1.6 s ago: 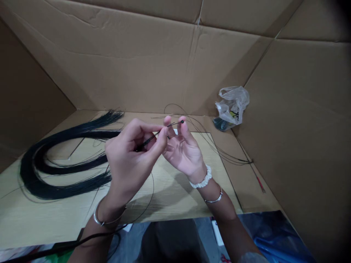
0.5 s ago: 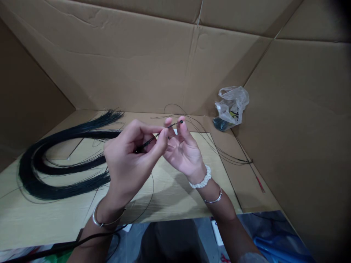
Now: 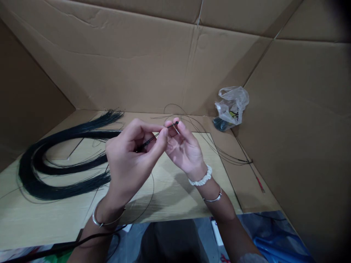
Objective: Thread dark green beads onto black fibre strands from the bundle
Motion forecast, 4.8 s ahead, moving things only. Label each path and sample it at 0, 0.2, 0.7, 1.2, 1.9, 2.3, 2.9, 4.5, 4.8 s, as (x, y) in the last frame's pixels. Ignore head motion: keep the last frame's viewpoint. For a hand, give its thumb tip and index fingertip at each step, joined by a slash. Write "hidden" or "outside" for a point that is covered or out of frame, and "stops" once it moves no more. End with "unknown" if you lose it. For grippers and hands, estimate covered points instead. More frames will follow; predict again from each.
left hand: (168, 134)/(163, 134) (168, 134)/(163, 135) (168, 133)/(164, 134) (168, 132)/(165, 135) (169, 134)/(165, 136) (171, 135)/(166, 136) (173, 133)/(168, 128) (167, 132)/(165, 136) (167, 133)/(165, 136)
right hand: (176, 122)/(172, 122) (178, 121)/(171, 123) (178, 121)/(170, 124) (174, 125)/(171, 124) (176, 125)/(171, 123) (170, 130)/(168, 129) (174, 124)/(173, 128) (170, 137)/(171, 139) (172, 134)/(173, 135)

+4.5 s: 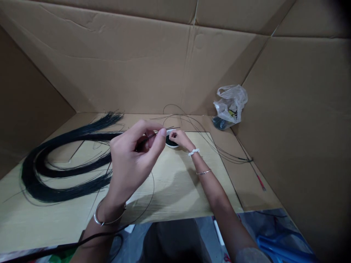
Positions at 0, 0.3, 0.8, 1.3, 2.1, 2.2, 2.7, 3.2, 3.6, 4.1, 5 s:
dark green bead: hidden hidden (174, 120) (182, 126) stops
right hand: (170, 138)/(170, 139) (171, 135)/(173, 135) (175, 121)/(174, 122) (183, 127)/(180, 127) (180, 128)/(179, 130) stops

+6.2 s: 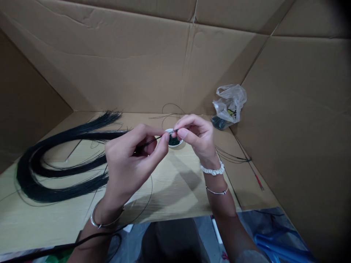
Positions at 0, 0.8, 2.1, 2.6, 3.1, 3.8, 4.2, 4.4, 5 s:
black fibre strands with green beads: (152, 141) (153, 142) (154, 142) (150, 140) (151, 140) (144, 138) (147, 136) (152, 133) (166, 133)
dark green bead: hidden hidden hidden hidden hidden (181, 122) (184, 119) (180, 121) (190, 113)
left hand: (167, 136)/(165, 139) (168, 139)/(166, 142) (169, 139)/(167, 139) (167, 137)/(166, 138) (167, 137)/(165, 139) (160, 132)/(156, 134) (164, 130)/(159, 135) (169, 126)/(165, 131) (155, 106)/(178, 121)

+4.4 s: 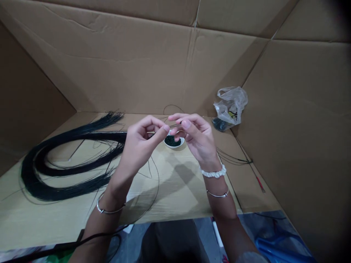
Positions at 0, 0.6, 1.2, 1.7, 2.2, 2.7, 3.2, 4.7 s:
black fibre strands with green beads: (154, 133) (167, 134) (176, 128) (176, 127) (171, 131) (167, 138) (167, 137) (171, 135)
dark green bead: (181, 122) (191, 115) (212, 108) (209, 109) (210, 110) (210, 110) (210, 109) (216, 108)
left hand: (170, 126)/(166, 132) (157, 107)/(180, 122) (168, 134)/(180, 126) (177, 129)/(183, 134) (172, 133)/(172, 139) (171, 135)/(174, 138) (169, 133)/(173, 138) (170, 141)/(185, 127)
right hand: (181, 122)/(178, 125) (193, 112)/(191, 116) (213, 105)/(208, 111) (212, 106)/(207, 112) (211, 106)/(207, 113) (212, 106)/(207, 112) (211, 107)/(207, 112) (216, 104)/(215, 109)

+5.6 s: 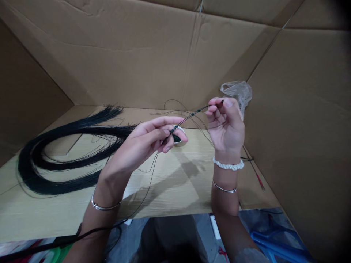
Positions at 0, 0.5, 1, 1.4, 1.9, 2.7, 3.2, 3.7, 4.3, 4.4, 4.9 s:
left hand: (176, 130)/(186, 121) (168, 141)/(186, 122) (174, 134)/(186, 120) (175, 131)/(185, 121) (177, 129)/(186, 121) (177, 126)/(187, 120) (178, 125)/(186, 125) (177, 121)/(183, 131) (179, 124)/(177, 132) (179, 124)/(176, 134) (182, 129)/(176, 140)
right hand: (223, 97)/(220, 104) (224, 97)/(222, 104) (226, 98)/(222, 103) (226, 97)/(222, 104) (228, 98)/(224, 103) (225, 99)/(220, 105) (223, 100)/(217, 106) (211, 107)/(206, 113) (197, 115)/(193, 119) (198, 115)/(194, 119) (181, 138)/(175, 140)

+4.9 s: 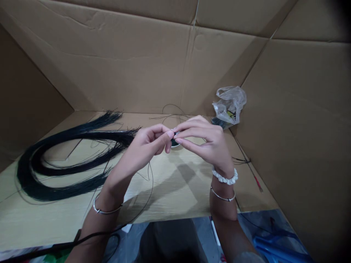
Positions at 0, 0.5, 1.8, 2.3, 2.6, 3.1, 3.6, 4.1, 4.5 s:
black fibre strands with green beads: (172, 134) (163, 129) (163, 123) (168, 123) (170, 123) (171, 124) (169, 123) (172, 124) (172, 124)
left hand: (178, 133)/(173, 143) (165, 126)/(164, 133) (166, 118)/(167, 124) (171, 122)/(172, 127) (174, 122)/(173, 127) (174, 123)/(174, 127) (173, 122)/(172, 127) (176, 124)/(174, 128) (176, 124)/(175, 128)
right hand: (177, 141)/(172, 143) (211, 115)/(209, 118) (175, 113)/(167, 109) (180, 111)/(172, 110) (186, 109)/(179, 107) (184, 110)/(176, 109) (180, 111)/(176, 111) (181, 113)/(180, 111) (181, 113)/(181, 110)

